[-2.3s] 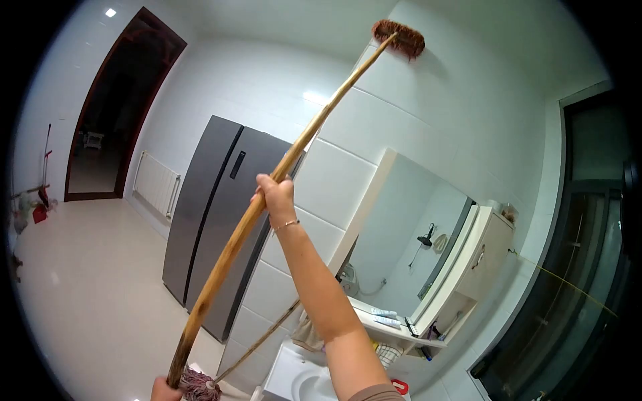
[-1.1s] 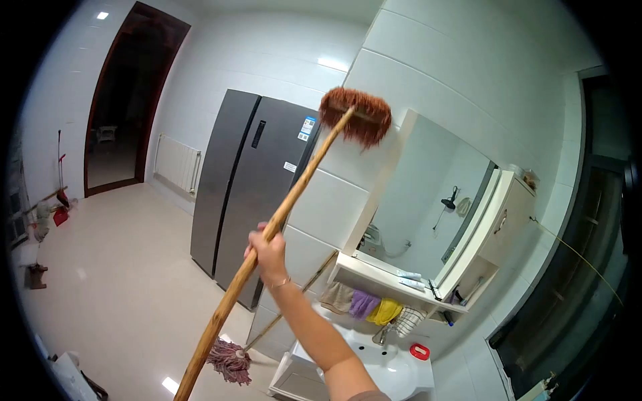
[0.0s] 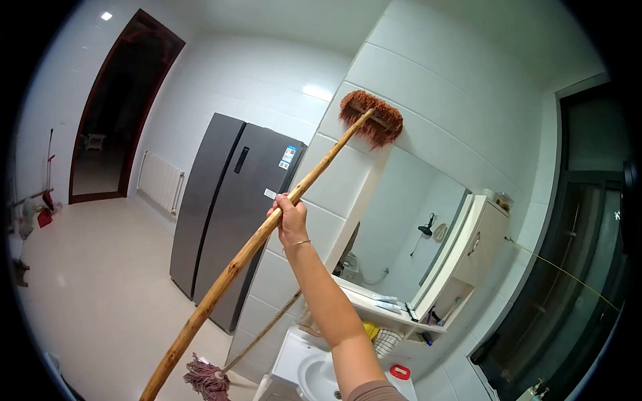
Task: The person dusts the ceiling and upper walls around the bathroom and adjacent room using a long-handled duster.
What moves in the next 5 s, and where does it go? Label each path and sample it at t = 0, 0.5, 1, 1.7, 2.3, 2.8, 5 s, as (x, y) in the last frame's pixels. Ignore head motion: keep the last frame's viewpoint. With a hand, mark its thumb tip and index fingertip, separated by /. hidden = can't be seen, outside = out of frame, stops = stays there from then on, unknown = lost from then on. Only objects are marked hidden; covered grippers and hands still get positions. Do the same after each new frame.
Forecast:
long wooden-handled duster with reddish-brown head: hidden hidden (387, 205) hidden hidden (377, 161) (252, 279)

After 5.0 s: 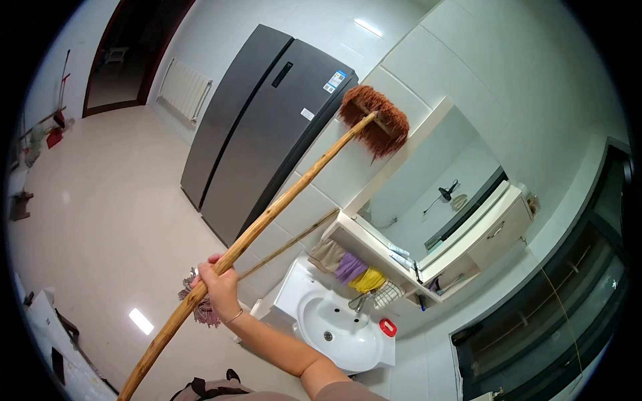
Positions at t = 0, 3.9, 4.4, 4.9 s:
long wooden-handled duster with reddish-brown head: (281, 204) hidden hidden (560, 329)

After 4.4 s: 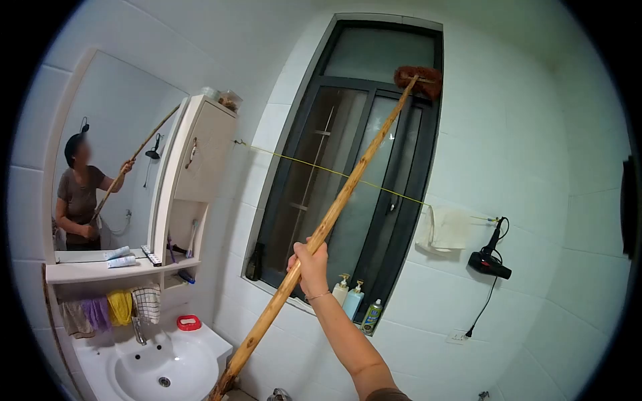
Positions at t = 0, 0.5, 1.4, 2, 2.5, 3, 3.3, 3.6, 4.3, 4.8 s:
long wooden-handled duster with reddish-brown head: hidden (343, 195) (318, 136) (291, 141) (269, 144) (256, 182) (256, 196) (257, 191) (275, 153) (299, 155)

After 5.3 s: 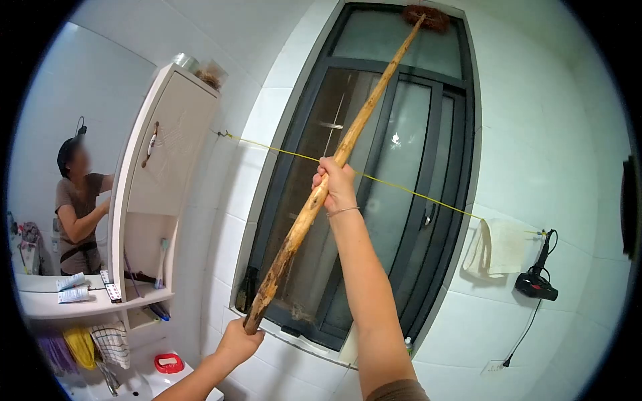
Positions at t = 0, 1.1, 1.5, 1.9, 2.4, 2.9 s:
long wooden-handled duster with reddish-brown head: (348, 143) (332, 218) (332, 192) (333, 167) (308, 140) (290, 133)
left hand: (263, 332)/(252, 336) outside unknown
right hand: (321, 159)/(326, 164) (236, 305)/(243, 297) unknown

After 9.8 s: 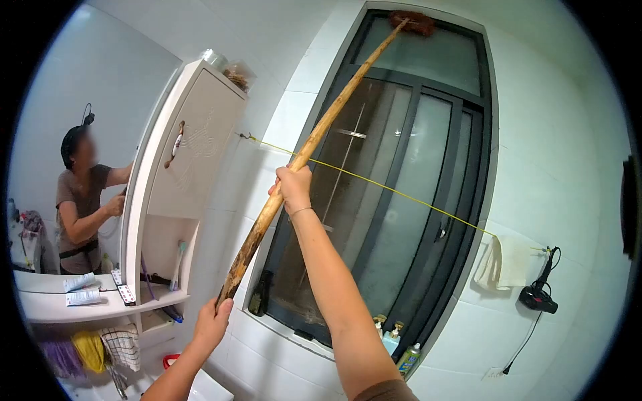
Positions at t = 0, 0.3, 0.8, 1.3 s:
long wooden-handled duster with reddish-brown head: (313, 140) (303, 138) (314, 184) (327, 191)
left hand: (230, 301)/(226, 312) (229, 307)/(227, 320) (236, 383)/(234, 388) outside
right hand: (280, 171)/(284, 170) (271, 173)/(273, 176) (265, 257)/(275, 248) (255, 301)/(267, 291)

